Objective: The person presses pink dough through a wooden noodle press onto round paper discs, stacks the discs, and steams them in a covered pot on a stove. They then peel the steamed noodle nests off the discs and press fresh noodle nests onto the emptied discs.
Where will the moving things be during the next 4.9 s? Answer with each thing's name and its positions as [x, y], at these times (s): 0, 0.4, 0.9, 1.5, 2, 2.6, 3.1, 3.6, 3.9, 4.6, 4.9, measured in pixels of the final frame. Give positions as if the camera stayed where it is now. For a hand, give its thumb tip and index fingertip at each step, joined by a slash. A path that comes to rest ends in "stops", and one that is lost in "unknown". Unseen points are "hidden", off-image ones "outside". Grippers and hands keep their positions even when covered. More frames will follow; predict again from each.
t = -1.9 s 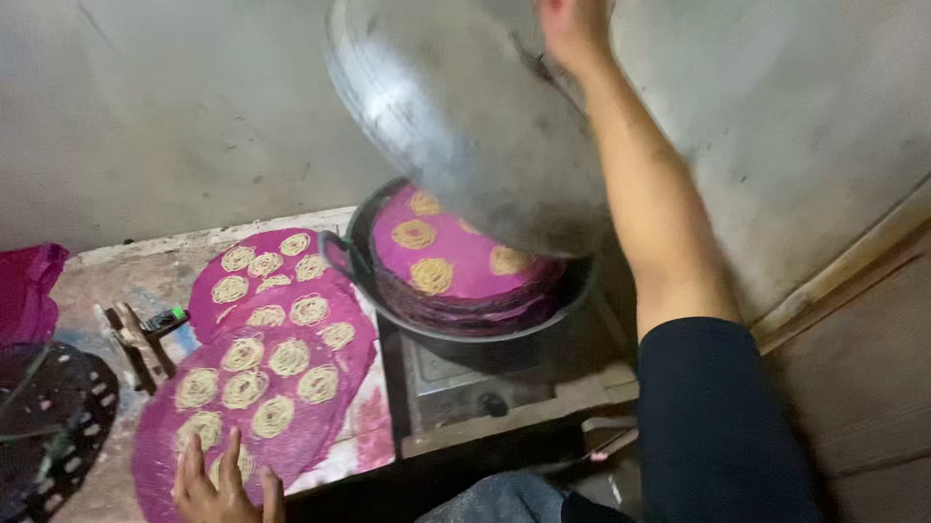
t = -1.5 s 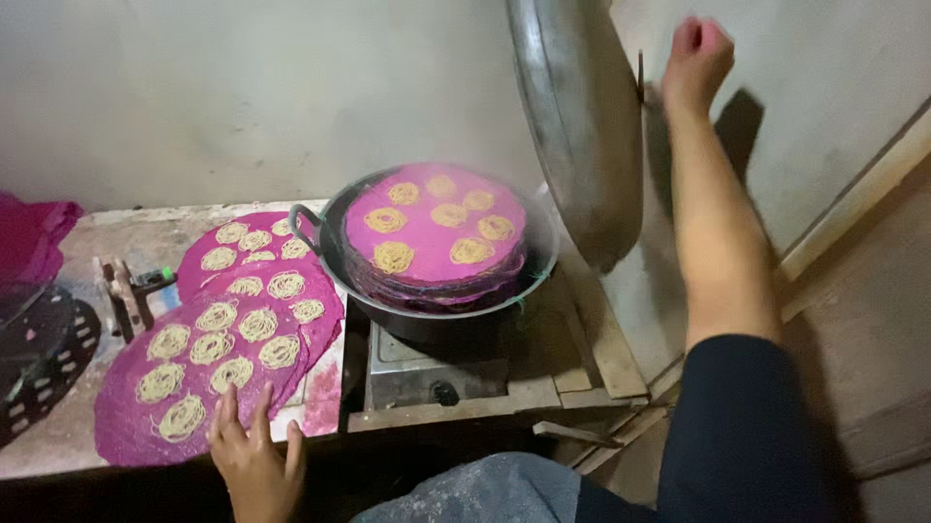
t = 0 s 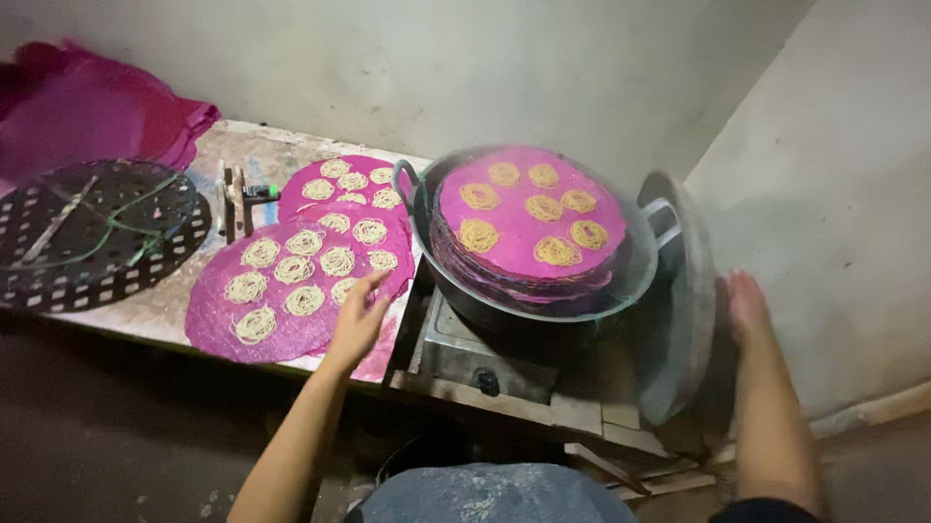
large metal pot lid: [681, 298] [657, 278] [657, 278] [657, 278] [657, 278] hidden hidden hidden hidden hidden hidden
pink mesh disc with noodle nests: [529, 212] [529, 212] [502, 201] [502, 166] [409, 73] outside outside outside outside outside outside
woven bamboo tray with green strings: hidden hidden hidden [445, 259] [385, 219] outside outside outside outside hidden hidden
left hand: [393, 289]/[391, 259] [393, 174]/[418, 185] [393, 88]/[402, 95] outside/[434, 7] outside outside outside unknown
right hand: [734, 247]/[724, 250] [589, 332]/[614, 315] [609, 267]/[625, 250] [659, 115]/[685, 66] outside outside outside outside outside outside outside

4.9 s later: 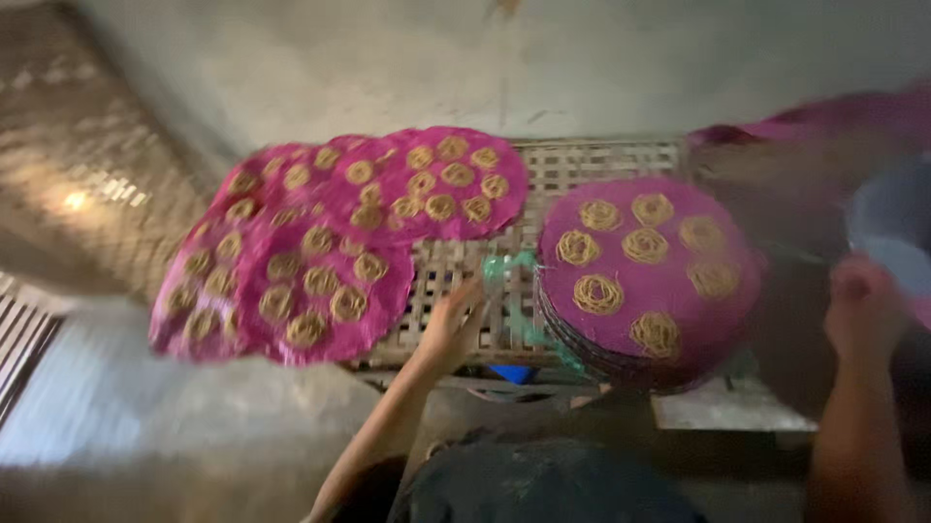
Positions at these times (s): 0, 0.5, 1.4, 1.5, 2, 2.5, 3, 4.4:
pink mesh disc with noodle nests: [647, 261] [647, 261] [647, 261] [647, 261] [647, 261] [645, 282] [655, 272] [633, 284]
left hand: [481, 308]/[479, 286] [458, 380]/[464, 369] [436, 409]/[456, 389] [437, 411]/[457, 394] [451, 408]/[464, 378] [555, 281]/[554, 247] [576, 242]/[579, 232] [577, 242]/[582, 228]
right hand: [842, 276]/[839, 269] [726, 510]/[735, 503] [585, 420]/[596, 416] [583, 419]/[594, 416] [632, 439]/[644, 428] [766, 330]/[781, 328] [770, 317]/[794, 319] [746, 332]/[788, 332]

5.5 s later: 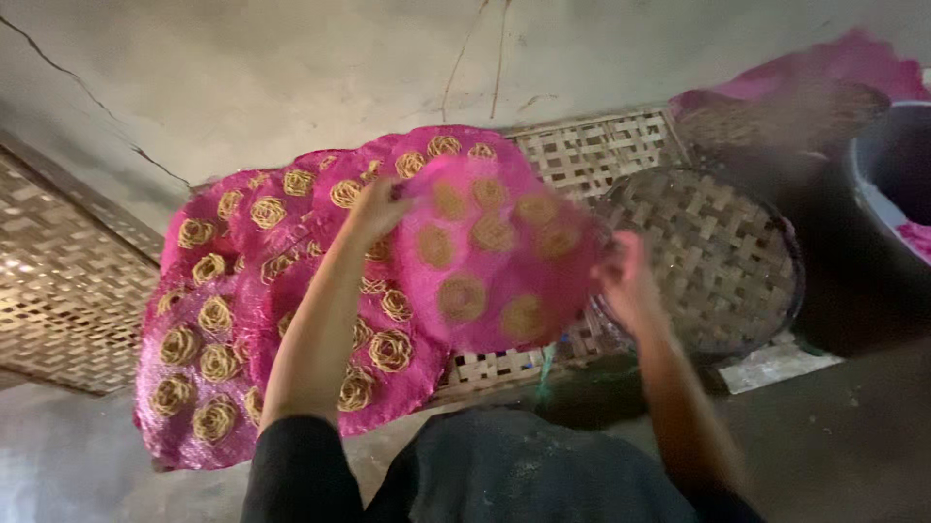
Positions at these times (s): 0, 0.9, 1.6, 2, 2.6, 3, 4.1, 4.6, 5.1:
pink mesh disc with noodle nests: [492, 250] [431, 287] stops
pale pink mesh disc with noodle nests: hidden hidden [711, 261] [711, 261] [711, 261] [711, 261] [669, 260] [568, 194] [465, 197]
round woven bamboo tray: [701, 261] [698, 277] [920, 118] outside stops
small pink plastic spacer cup: hidden hidden [728, 221] [717, 217] [600, 183] hidden hidden hidden hidden
left hand: [430, 194]/[412, 190] [624, 280]/[592, 257] [538, 304]/[531, 284] [579, 318]/[571, 295] [570, 318]/[567, 296] [591, 263]/[579, 241] [616, 226]/[604, 201] [524, 123]/[524, 93] [575, 244]/[557, 223]
right hand: [597, 265]/[616, 233] [780, 294]/[784, 308] outside [707, 209]/[745, 176] [590, 200]/[595, 162] [625, 345]/[621, 305] [758, 227]/[763, 225] [659, 195]/[667, 181] [750, 279]/[782, 270]

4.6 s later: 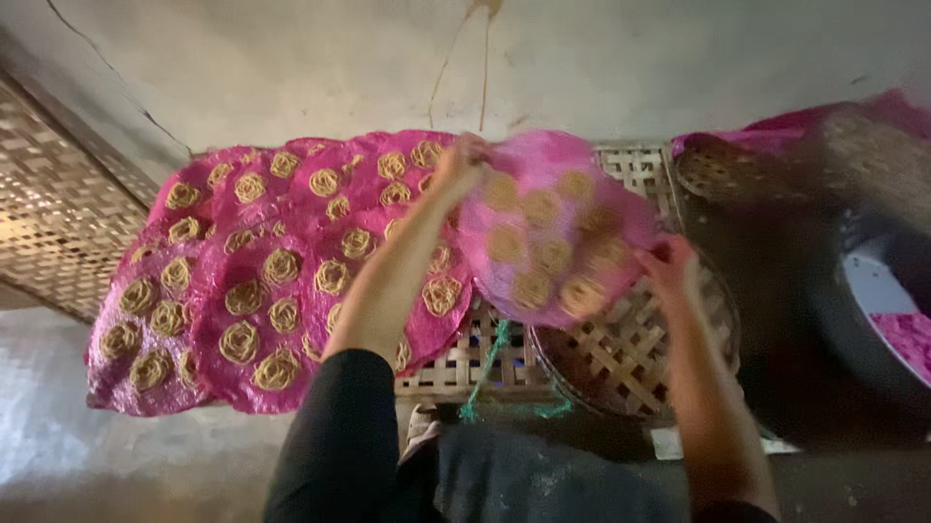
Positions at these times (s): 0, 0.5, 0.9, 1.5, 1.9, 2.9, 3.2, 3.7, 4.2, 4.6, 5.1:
pale pink mesh disc with noodle nests: [553, 230] [461, 211] stops
dark pink mesh disc with noodle nests: hidden hidden hidden [626, 332] [626, 332] [626, 332] [626, 332] [626, 332] [626, 319] [597, 288] [419, 191]
round woven bamboo tray: [633, 341] [633, 341] [625, 321] [922, 170] [903, 173] stops
small blue plastic spacer cup: hidden hidden hidden [600, 237] [600, 237] [714, 388] [761, 385] hidden hidden hidden hidden
small blue plastic spacer cup: hidden hidden hidden [573, 363] [568, 356] [661, 384] [770, 391] hidden hidden hidden hidden
left hand: [498, 156]/[501, 128] [530, 282]/[521, 258] [535, 323]/[522, 288] [579, 299]/[580, 270] [562, 354]/[551, 317] [648, 389]/[666, 320] [691, 405]/[700, 329] [561, 303]/[542, 269] [546, 287]/[542, 258] [517, 279]/[508, 273] [333, 298]/[339, 286]
right hand: [633, 249]/[645, 236] [714, 352]/[752, 350] [748, 360]/[740, 360] outside [616, 234]/[662, 202] [685, 379]/[724, 360] [729, 373]/[785, 358] [749, 325]/[794, 303] [707, 312]/[727, 299] [634, 214]/[646, 174] [486, 141]/[498, 103]

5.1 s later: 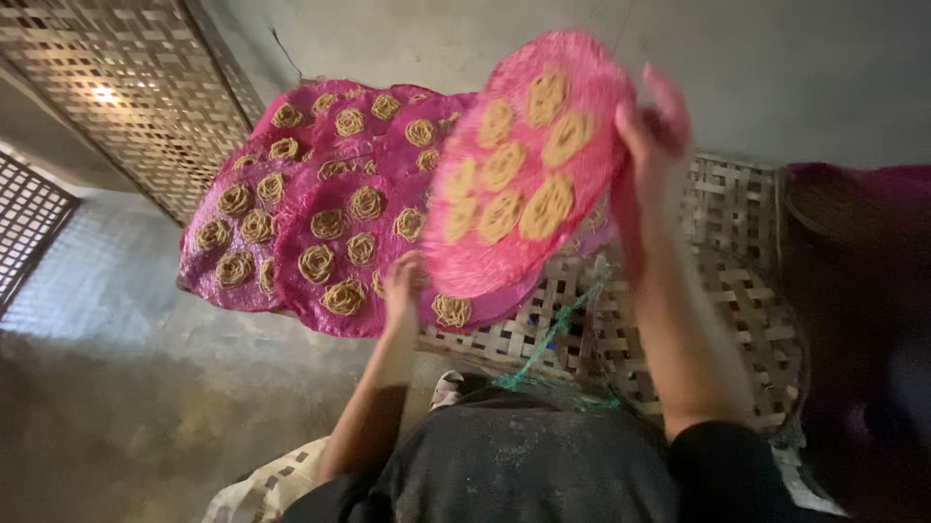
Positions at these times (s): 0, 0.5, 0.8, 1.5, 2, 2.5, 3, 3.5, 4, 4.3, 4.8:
dark pink mesh disc with noodle nests: [527, 163] [478, 272] [467, 278] stops
dark pink mesh disc with noodle nests: hidden hidden hidden [693, 360] [693, 360] [693, 360] [693, 360] [693, 360] [693, 357] [689, 353] [717, 283]
round woven bamboo tray: [713, 341] [713, 341] [692, 361] outside outside stops
small green plastic spacer cup: hidden hidden hidden [676, 280] [672, 273] [785, 407] [748, 440] [912, 459] [919, 446] stops
small green plastic spacer cup: hidden hidden hidden [785, 426] [785, 426] [780, 408] [747, 439] [912, 459] hidden hidden hidden
small green plastic spacer cup: hidden hidden hidden [646, 406] [646, 404] [634, 409] [753, 437] [919, 460] hidden hidden hidden
left hand: [416, 250]/[422, 240] [455, 252]/[472, 245] [614, 333]/[602, 301] [603, 333]/[608, 310] [626, 412]/[647, 378] [632, 428]/[653, 385] [708, 436]/[767, 388] [634, 344]/[626, 304] [626, 325]/[614, 304] [625, 317]/[620, 306] [631, 236]/[628, 228]
right hand: [621, 123]/[643, 86] [756, 396]/[784, 390] [780, 438]/[769, 447] outside [663, 278]/[695, 250] [746, 397]/[796, 377] [725, 444]/[772, 421] [875, 440]/outside [820, 395]/[856, 386] [806, 384]/[820, 385] [865, 240]/[880, 246]

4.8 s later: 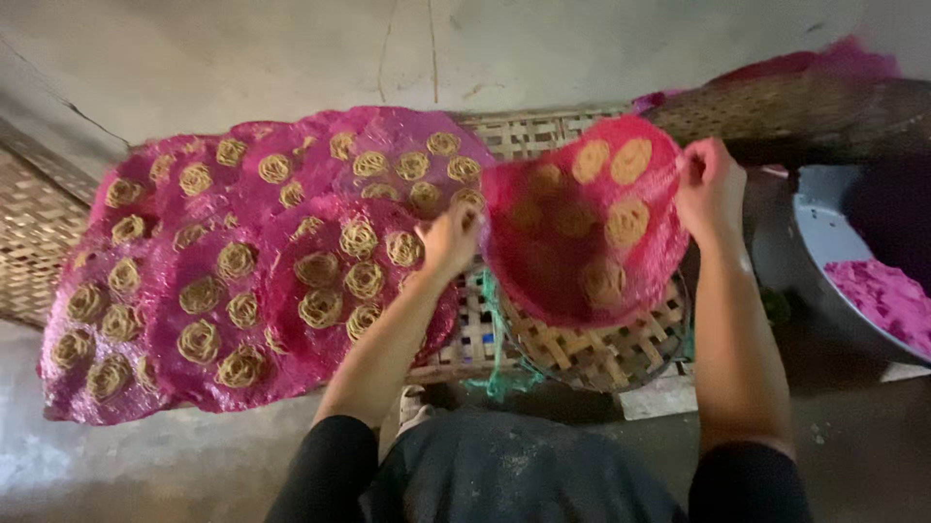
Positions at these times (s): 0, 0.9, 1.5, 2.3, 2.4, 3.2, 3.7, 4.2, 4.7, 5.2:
dark pink mesh disc with noodle nests: [582, 225] [441, 195] [441, 195] hidden hidden hidden hidden hidden hidden hidden
woven bamboo tray with green strings: [599, 337] [596, 322] [634, 324] [818, 111] [842, 122] outside outside outside outside outside
small pink plastic spacer cup: hidden [737, 339] [737, 403] outside outside outside stops
small green plastic spacer cup: [774, 307] [758, 328] [780, 402] outside outside [920, 141] stops
left hand: [486, 207]/[483, 200] [513, 334]/[503, 311] [522, 287]/[494, 274] [664, 206]/[639, 193] [677, 210]/[649, 197] [885, 390]/[829, 386] outside outside outside outside
right hand: [676, 152]/[688, 153] [791, 306]/[782, 311] [790, 399]/[765, 383] outside outside outside outside outside outside outside

